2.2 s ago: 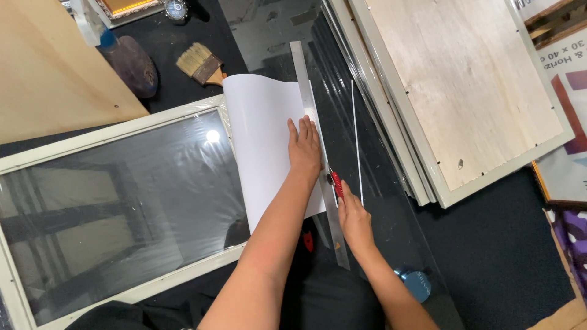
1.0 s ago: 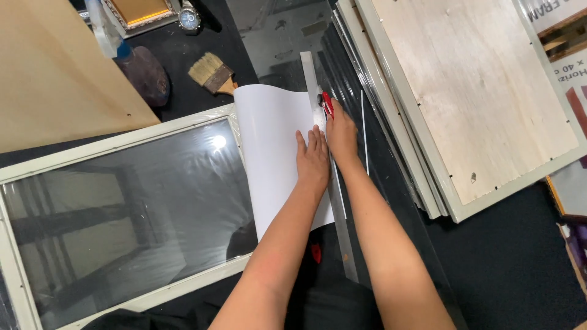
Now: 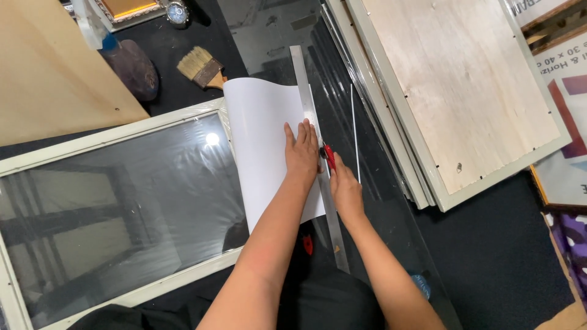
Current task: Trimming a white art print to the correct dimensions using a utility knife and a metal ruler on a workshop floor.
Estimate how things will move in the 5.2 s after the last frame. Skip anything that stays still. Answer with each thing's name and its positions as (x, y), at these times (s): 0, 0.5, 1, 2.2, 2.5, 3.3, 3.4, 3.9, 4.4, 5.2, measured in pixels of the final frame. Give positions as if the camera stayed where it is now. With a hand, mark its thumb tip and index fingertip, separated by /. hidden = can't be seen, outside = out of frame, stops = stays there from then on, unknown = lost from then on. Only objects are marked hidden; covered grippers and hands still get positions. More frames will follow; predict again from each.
red utility knife: (329, 157) (339, 140) (317, 97) (331, 168) (334, 183) (317, 96) (317, 98) (323, 132) (332, 176) (336, 188)
left hand: (319, 167)/(313, 128) (319, 168)/(313, 129) (319, 168)/(312, 129) (315, 162)/(313, 130) (314, 166)/(312, 131) (311, 155)/(312, 128) (311, 155)/(312, 129) (310, 158)/(312, 128) (312, 161)/(312, 130) (317, 169)/(320, 149)
right hand: (332, 173)/(334, 155) (338, 154)/(343, 137) (320, 110)/(322, 94) (335, 184)/(337, 167) (338, 200)/(340, 183) (319, 108)/(321, 93) (319, 110)/(320, 95) (326, 148)/(328, 131) (335, 192)/(336, 174) (339, 204)/(340, 187)

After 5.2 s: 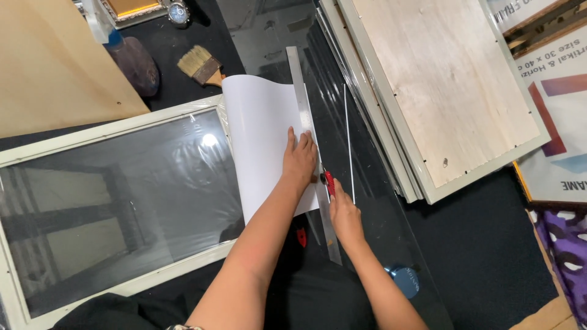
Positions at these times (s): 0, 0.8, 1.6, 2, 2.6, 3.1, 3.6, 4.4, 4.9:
red utility knife: (329, 182) (331, 203) (340, 227) (343, 214) (334, 199) (336, 214) (340, 226) (330, 130) (311, 96)
left hand: (311, 164)/(315, 144) (314, 182)/(314, 144) (316, 180)/(316, 142) (314, 182)/(314, 143) (312, 182)/(313, 143) (309, 180)/(313, 143) (314, 178)/(315, 141) (310, 168)/(313, 142) (310, 160)/(312, 141)
right hand: (332, 198)/(334, 181) (333, 220)/(334, 201) (343, 246)/(344, 223) (344, 228)/(346, 210) (335, 213)/(336, 194) (339, 231)/(338, 212) (343, 244)/(343, 221) (328, 142)/(331, 127) (313, 109)/(316, 96)

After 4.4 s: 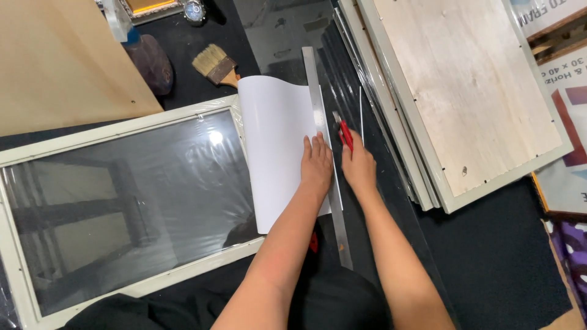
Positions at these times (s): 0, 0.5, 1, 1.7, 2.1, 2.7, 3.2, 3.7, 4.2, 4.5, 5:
red utility knife: (346, 134) (326, 99) (330, 119) (340, 158) (344, 186) (347, 206) (352, 226) (359, 205) (344, 186) (345, 195) (356, 237)
left hand: (323, 172)/(327, 145) (324, 164)/(327, 145) (326, 162)/(328, 142) (323, 163)/(328, 141) (323, 167)/(328, 142) (326, 185)/(327, 143) stops
right hand: (344, 146)/(347, 131) (328, 111)/(331, 98) (332, 133)/(333, 120) (342, 172)/(341, 158) (347, 201)/(345, 186) (350, 221)/(350, 205) (353, 242)/(356, 223) (359, 219)/(361, 203) (345, 201)/(344, 186) (347, 210)/(347, 195) (360, 253)/(359, 234)

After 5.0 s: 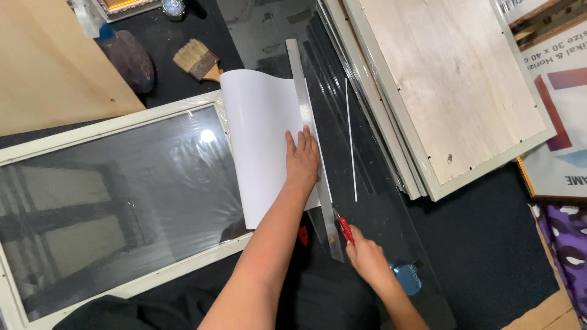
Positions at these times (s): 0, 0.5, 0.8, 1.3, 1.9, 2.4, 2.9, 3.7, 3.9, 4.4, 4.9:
red utility knife: (346, 229) (345, 171) (345, 170) (329, 142) (328, 143) (316, 99) (313, 94) (323, 101) (314, 90) (314, 105) (333, 114)
thin white paper strip: hidden (323, 158) (323, 158) (326, 186) (317, 136) (303, 127) (303, 127) (303, 127) (303, 127) (303, 127) (315, 124)
left hand: (317, 180)/(314, 136) (314, 181)/(312, 137) (313, 181)/(311, 138) (314, 160)/(313, 135) (310, 148)/(308, 115) (306, 127)/(307, 111) (311, 146)/(307, 111) (304, 138)/(307, 111) (302, 133)/(306, 111) (303, 130)/(306, 110) (309, 146)/(306, 111)
right hand: (349, 245)/(349, 226) (332, 188)/(349, 168) (341, 183)/(350, 168) (321, 162)/(332, 139) (317, 161)/(332, 140) (313, 105)/(317, 99) (312, 105)/(315, 99) (322, 108)/(326, 103) (315, 98)/(318, 94) (315, 115)/(319, 112) (320, 130)/(338, 115)

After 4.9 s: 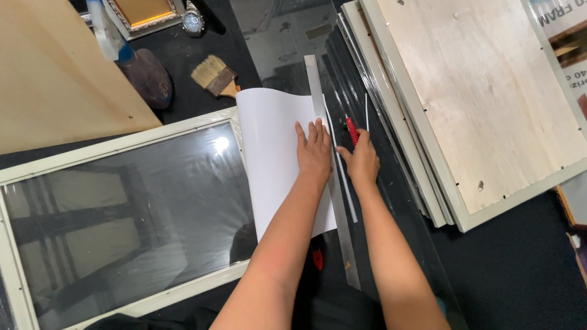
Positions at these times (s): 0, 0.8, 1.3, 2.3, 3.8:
red utility knife: (352, 131) (329, 109) (338, 114) (344, 122) (380, 226)
thin white paper strip: (340, 162) (338, 176) (338, 176) (333, 158) hidden
left hand: (327, 165)/(325, 129) (321, 150)/(325, 128) (321, 150)/(325, 129) (321, 154)/(324, 129) (326, 231)/(331, 211)
right hand: (339, 148)/(358, 133) (331, 121)/(335, 116) (339, 125)/(343, 119) (334, 143)/(350, 125) (330, 207)/(327, 190)

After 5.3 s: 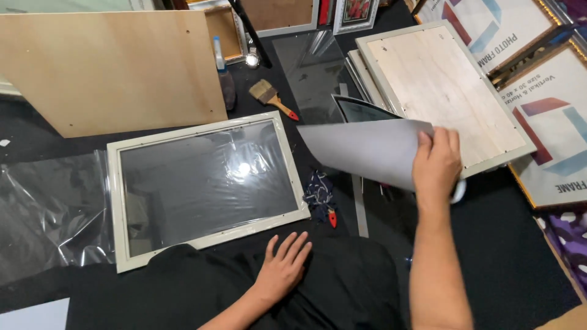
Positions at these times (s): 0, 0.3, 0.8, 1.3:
white art print: (371, 151) (408, 179) (376, 166) (264, 208)
left hand: (301, 264)/(310, 244) (279, 277)/(281, 255) (273, 274)/(271, 253) (243, 289)/(232, 270)
right hand: (424, 135)/(430, 135) (415, 135)/(415, 136) (441, 127)/(448, 129) (365, 182)/(363, 183)

